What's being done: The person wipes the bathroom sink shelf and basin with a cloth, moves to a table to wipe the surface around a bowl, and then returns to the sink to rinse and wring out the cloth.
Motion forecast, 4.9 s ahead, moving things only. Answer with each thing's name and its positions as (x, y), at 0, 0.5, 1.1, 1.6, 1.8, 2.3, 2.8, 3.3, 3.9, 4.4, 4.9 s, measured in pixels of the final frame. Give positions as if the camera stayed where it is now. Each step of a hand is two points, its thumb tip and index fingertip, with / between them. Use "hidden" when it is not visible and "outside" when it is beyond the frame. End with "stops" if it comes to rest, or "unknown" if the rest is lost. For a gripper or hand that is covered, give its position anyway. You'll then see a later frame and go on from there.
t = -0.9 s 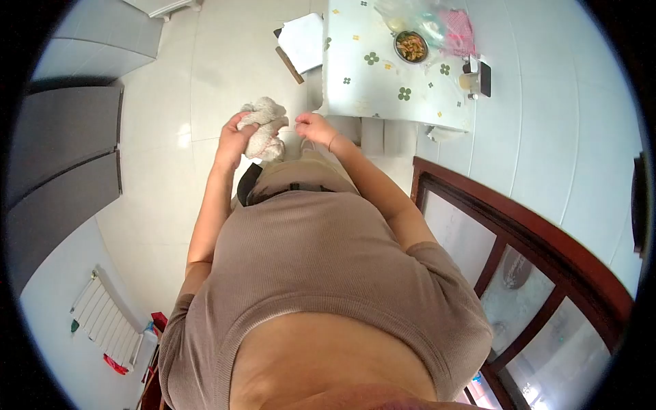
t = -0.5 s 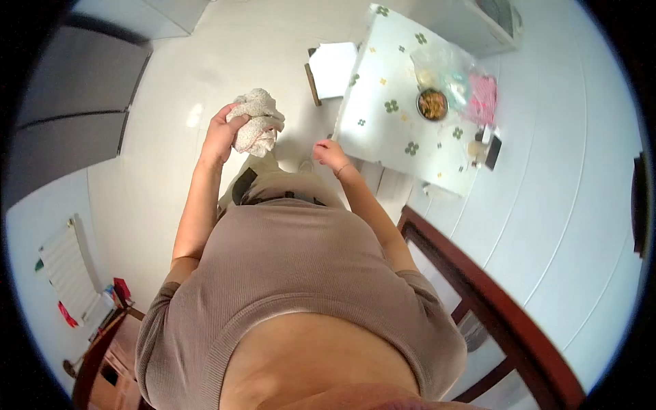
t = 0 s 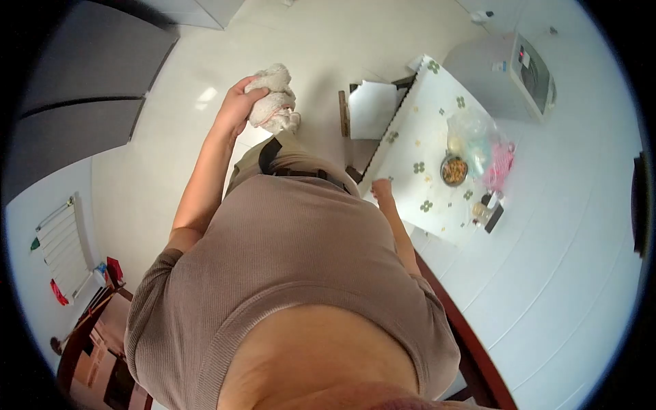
beige cleaning cloth: (273, 98) outside outside hidden hidden hidden outside outside outside stops
left hand: (267, 86)/(268, 76) outside outside unknown
right hand: (371, 182)/(372, 185) (364, 139)/(365, 143) (395, 3)/(395, 6) outside outside unknown

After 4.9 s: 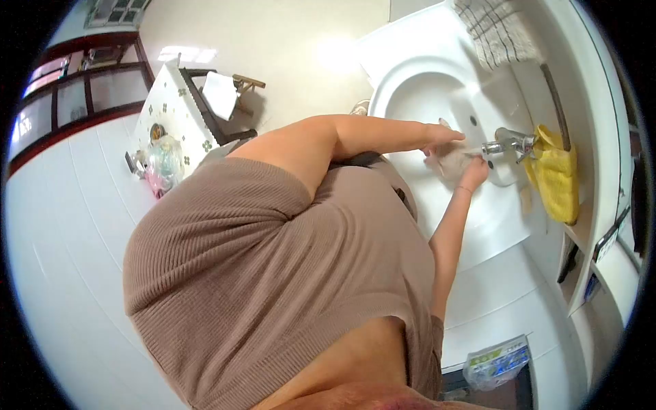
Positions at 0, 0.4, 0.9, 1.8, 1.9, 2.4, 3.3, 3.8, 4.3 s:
beige cleaning cloth: (451, 160) (447, 155) (442, 151) (452, 153) (448, 149) (452, 158) (443, 152) (444, 147) (452, 145)
left hand: (462, 137)/(451, 142) (458, 153)/(454, 154) (450, 132)/(451, 143) (451, 133)/(447, 134) (452, 137)/(451, 145) (456, 145)/(461, 150) (452, 150)/(461, 149) (446, 127)/(443, 135) (462, 134)/(466, 142)
right hand: (475, 150)/(472, 152) (455, 157)/(467, 149) (447, 141)/(452, 137) (463, 157)/(467, 145) (455, 156)/(462, 142) (470, 149)/(466, 153) (458, 160)/(465, 156) (452, 148)/(452, 148) (454, 142)/(452, 150)

